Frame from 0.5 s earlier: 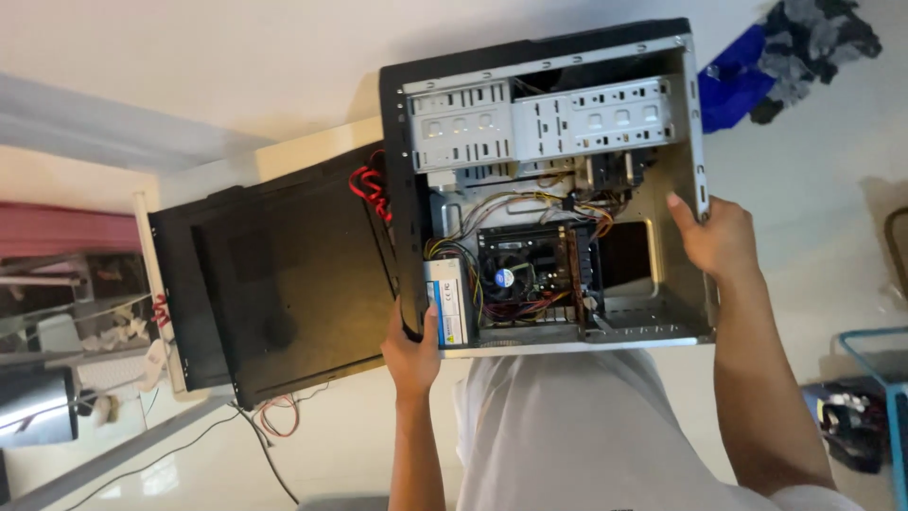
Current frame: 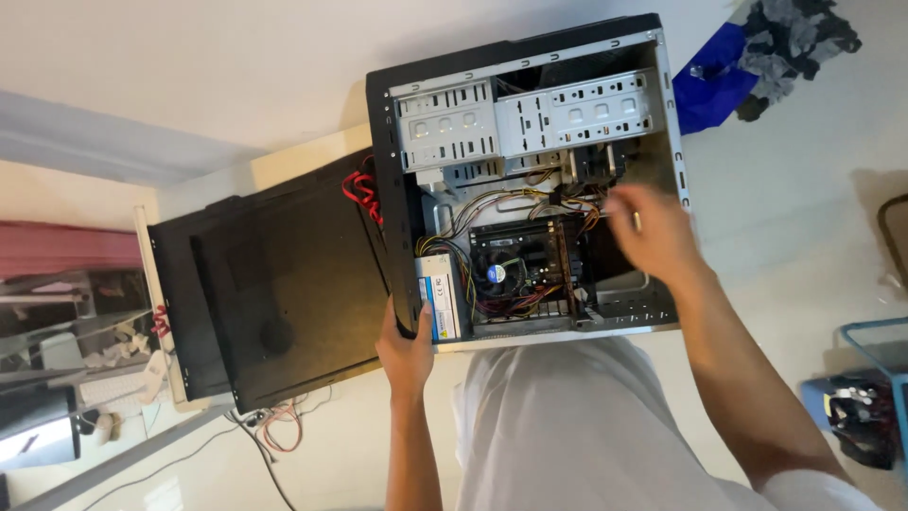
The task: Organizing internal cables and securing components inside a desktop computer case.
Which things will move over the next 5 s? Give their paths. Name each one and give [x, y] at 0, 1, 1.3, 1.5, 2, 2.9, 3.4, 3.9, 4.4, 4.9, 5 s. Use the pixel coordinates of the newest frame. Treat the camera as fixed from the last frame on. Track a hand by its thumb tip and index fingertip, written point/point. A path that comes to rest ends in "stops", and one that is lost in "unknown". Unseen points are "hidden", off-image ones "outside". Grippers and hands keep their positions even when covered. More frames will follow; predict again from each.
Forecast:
left hand: [430, 298]/[397, 285] [427, 307]/[398, 290] [429, 304]/[398, 289] [429, 309]/[397, 295] [428, 304]/[394, 290] [578, 223]/[572, 195] [587, 228]/[580, 196] [563, 224]/[540, 185] [553, 204]/[546, 176] [529, 202]/[534, 183] [537, 210]/[536, 184]
right hand: [607, 208]/[613, 195] [589, 215]/[591, 217] [589, 228]/[591, 222] [590, 235]/[591, 237] [597, 206]/[596, 200] [579, 206]/[564, 207] [567, 211]/[555, 209] [605, 177]/[606, 160] [595, 167]/[596, 147] [583, 206]/[580, 216] [584, 212]/[588, 200]

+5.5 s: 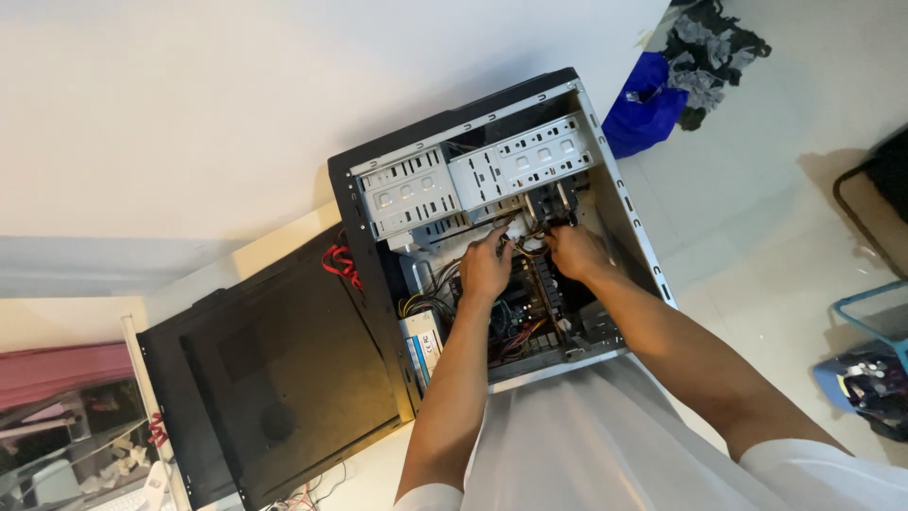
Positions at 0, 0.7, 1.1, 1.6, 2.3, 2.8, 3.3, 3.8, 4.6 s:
bundle of multicolored power cables: [519, 250] [519, 249] [518, 248] [519, 248] [517, 248] [517, 248] [515, 247] [507, 242] [508, 230]
left hand: [515, 247]/[510, 232] [513, 245]/[510, 232] [512, 245]/[508, 232] [513, 243]/[509, 230] [513, 246]/[507, 232] [514, 246]/[509, 232] [512, 248]/[507, 232] [499, 234]/[492, 225] [510, 247]/[497, 215]
right hand: [552, 245]/[556, 250] [551, 243]/[550, 248] [545, 238]/[557, 254] [545, 239]/[561, 254] [542, 238]/[557, 252] [546, 237]/[559, 253] [543, 236]/[552, 254] [536, 253]/[542, 250] [528, 242]/[549, 251]

